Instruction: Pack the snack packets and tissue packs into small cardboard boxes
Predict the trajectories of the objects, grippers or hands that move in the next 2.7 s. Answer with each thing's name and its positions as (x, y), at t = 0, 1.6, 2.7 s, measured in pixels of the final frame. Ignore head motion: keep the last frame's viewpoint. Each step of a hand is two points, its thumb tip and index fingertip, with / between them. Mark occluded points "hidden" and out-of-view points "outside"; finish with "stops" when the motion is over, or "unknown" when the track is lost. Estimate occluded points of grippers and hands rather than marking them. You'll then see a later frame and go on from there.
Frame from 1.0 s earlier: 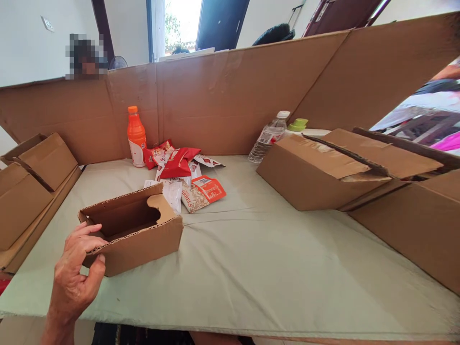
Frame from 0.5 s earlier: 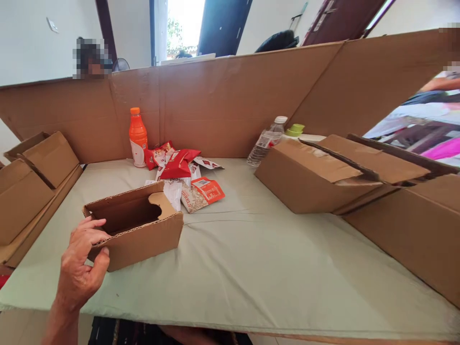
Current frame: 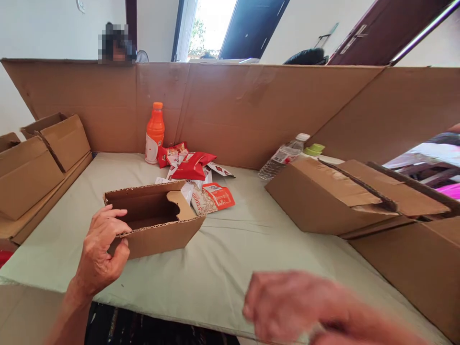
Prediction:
small cardboard box: (152, 222) (184, 219) (203, 268)
large red snack packet: (193, 167) (198, 163) (134, 206)
left hand: (122, 237)/(131, 238) (134, 239)/(144, 241) (124, 212)/(99, 192)
right hand: outside (201, 168)/(202, 172) (209, 222)/(208, 244)

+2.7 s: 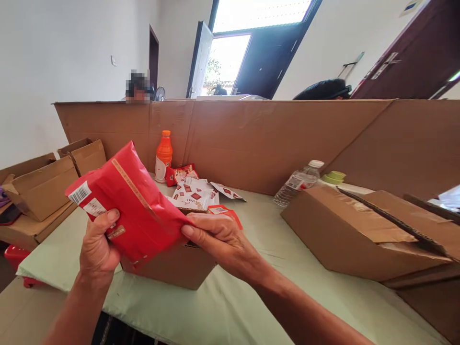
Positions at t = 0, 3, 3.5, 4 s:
large red snack packet: (129, 209) (177, 250) stops
right hand: (182, 226)/(187, 248) (213, 215)/(217, 220) (208, 199)/(210, 199) (203, 192)/(203, 197)

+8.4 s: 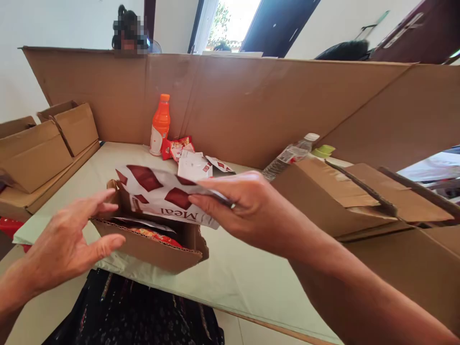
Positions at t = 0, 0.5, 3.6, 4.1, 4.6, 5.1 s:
small cardboard box: (151, 240) (152, 228) hidden hidden (157, 223) (150, 226)
white meal pouch: (167, 195) (148, 217) (147, 213) stops
white meal pouch: (194, 167) (194, 167) (207, 188) (206, 194) (266, 143) (147, 208)
left hand: (120, 233)/(120, 201) (108, 233)/(119, 235) unknown
right hand: (187, 198)/(195, 219) (166, 225)/(155, 212) (217, 184)/(215, 189) (216, 189)/(219, 192) (279, 164)/(273, 154) (167, 201)/(162, 202)

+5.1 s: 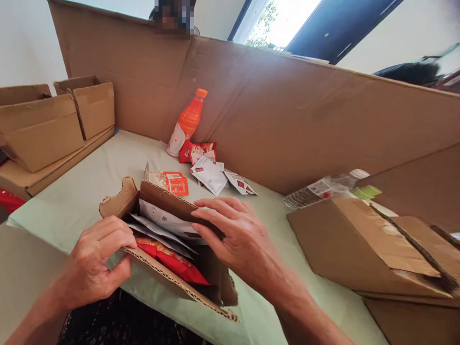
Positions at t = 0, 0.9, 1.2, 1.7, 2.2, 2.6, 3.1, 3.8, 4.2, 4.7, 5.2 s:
small cardboard box: (169, 244) (168, 242) (167, 239) (177, 231) (183, 233) (190, 233) (184, 232) (182, 234) (181, 230) (174, 220) (280, 266)
white meal pouch: (169, 221) (154, 221) (152, 221) (171, 221) (171, 221) (171, 221) hidden hidden hidden hidden hidden
left hand: (124, 244)/(136, 250) (125, 246)/(136, 252) (126, 244)/(135, 251) (135, 234)/(148, 233) (132, 236)/(140, 226) (132, 227)/(143, 216) (140, 217)/(157, 196) (130, 225)/(148, 217) (125, 235)/(144, 217) unknown
right hand: (195, 219)/(188, 217) (168, 234)/(152, 231) (167, 232)/(153, 232) (224, 240)/(206, 239) (206, 243)/(204, 209) (227, 227)/(240, 200) (219, 264)/(206, 232) (213, 303)/(210, 244) (217, 279)/(220, 239) (210, 267)/(215, 225) (328, 334)/(355, 297)

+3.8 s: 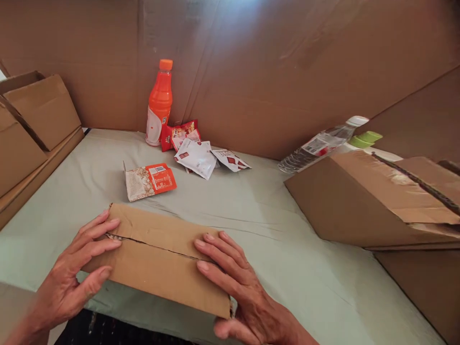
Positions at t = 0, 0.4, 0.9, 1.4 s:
small cardboard box: (165, 257) (165, 250) (154, 240) (286, 268)
left hand: (101, 261)/(120, 246) (100, 273)/(117, 247) unknown
right hand: (215, 341)/(198, 265) (216, 301)/(210, 253) (206, 287)/(203, 233) (355, 340)/(380, 293)

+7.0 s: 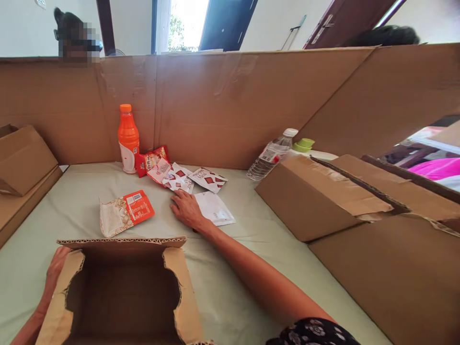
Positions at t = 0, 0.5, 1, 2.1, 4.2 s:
orange and beige snack packet: (126, 213) (125, 214) (133, 195) (107, 204) (141, 334)
small cardboard box: hidden hidden hidden outside (146, 313)
right hand: (172, 205)/(169, 200) (143, 206)/(142, 206) (151, 196)/(157, 203) (103, 215)/(60, 196) (193, 231)/(178, 224)

